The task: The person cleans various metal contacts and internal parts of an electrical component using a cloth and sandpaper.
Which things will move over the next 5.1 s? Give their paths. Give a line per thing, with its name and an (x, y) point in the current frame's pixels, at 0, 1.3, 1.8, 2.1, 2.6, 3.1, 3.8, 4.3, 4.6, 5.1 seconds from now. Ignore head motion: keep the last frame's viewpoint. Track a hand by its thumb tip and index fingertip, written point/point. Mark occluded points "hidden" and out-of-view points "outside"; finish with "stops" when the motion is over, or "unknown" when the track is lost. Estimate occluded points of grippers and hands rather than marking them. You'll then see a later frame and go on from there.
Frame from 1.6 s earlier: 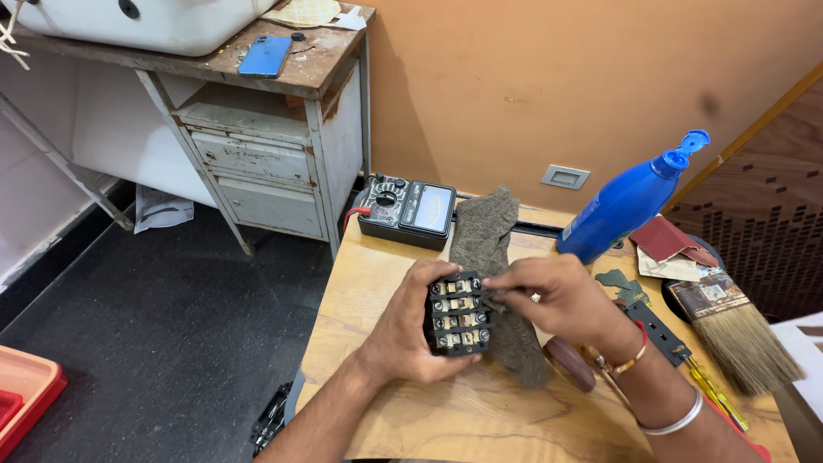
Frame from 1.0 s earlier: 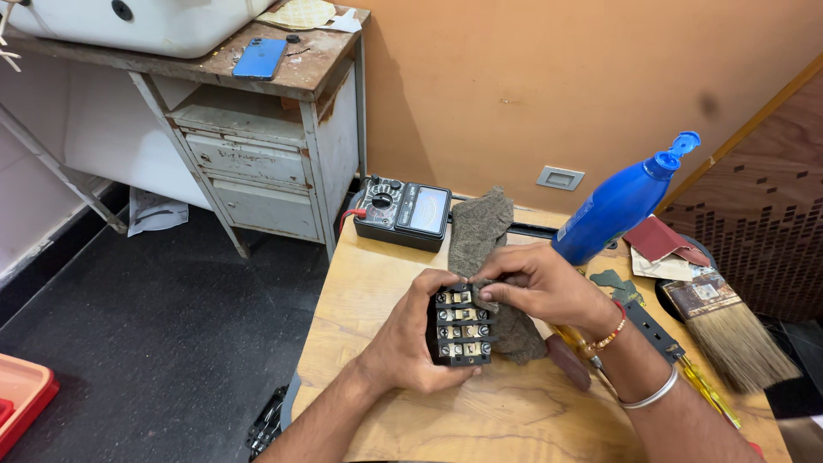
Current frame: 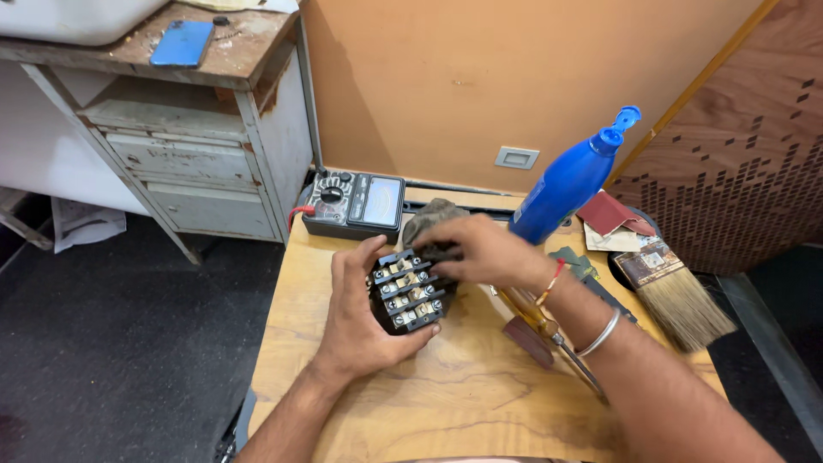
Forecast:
black electrical contactor: (408, 293) (417, 290) (401, 285) (390, 285) (441, 294) (452, 303) (454, 301) (457, 305) (457, 306) (435, 296)
grey-brown cloth: (433, 231) (422, 246) stops
blue plastic bottle: (567, 184) (567, 184) (576, 184) (581, 183) (518, 247) (514, 226) (500, 230) (506, 225) (507, 224) (560, 157)
left hand: (432, 329)/(381, 237) (427, 338)/(394, 241) (394, 289)/(389, 266) (391, 288)/(396, 266) (410, 282)/(432, 280) (424, 293)/(430, 286) (414, 286)/(445, 280) (422, 289)/(439, 289) (422, 291)/(438, 289) (390, 288)/(435, 278)
right hand: (441, 269)/(419, 247) (554, 223)/(558, 216) (564, 194)/(648, 137) (549, 191)/(606, 144) (510, 276)/(497, 214) (516, 258)/(475, 211) (508, 257)/(487, 183) (512, 253)/(474, 210) (512, 251)/(474, 211) (542, 179)/(576, 108)

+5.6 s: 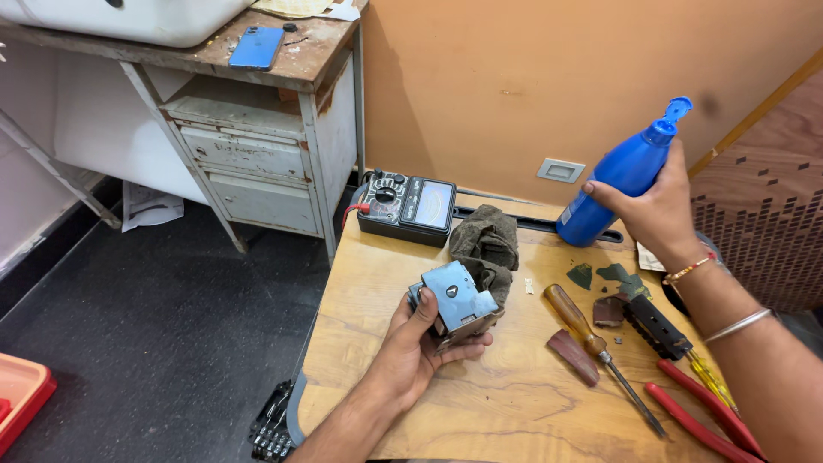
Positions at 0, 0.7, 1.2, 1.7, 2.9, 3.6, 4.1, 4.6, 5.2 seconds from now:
black electrical contactor: (454, 302) (446, 300) (442, 302) (448, 307) (438, 323) (451, 326) (455, 331) (459, 335) (464, 342)
grey-brown cloth: (486, 248) (486, 248) (486, 248) (491, 275) (457, 276) stops
left hand: (421, 290)/(459, 290) (411, 283)/(458, 288) (405, 284)/(452, 283) (419, 287)/(430, 291) (413, 284)/(428, 301) (422, 287)/(427, 311) (421, 286)/(427, 314) (429, 291)/(429, 311) (436, 296)/(437, 310)
right hand: (589, 187)/(637, 141) (613, 196)/(681, 136) (515, 323)/(498, 274) (513, 301)/(514, 281) (468, 382)/(439, 311) (488, 379)/(462, 295) (487, 376)/(466, 309) (482, 331)/(457, 315) (476, 316)/(468, 316)

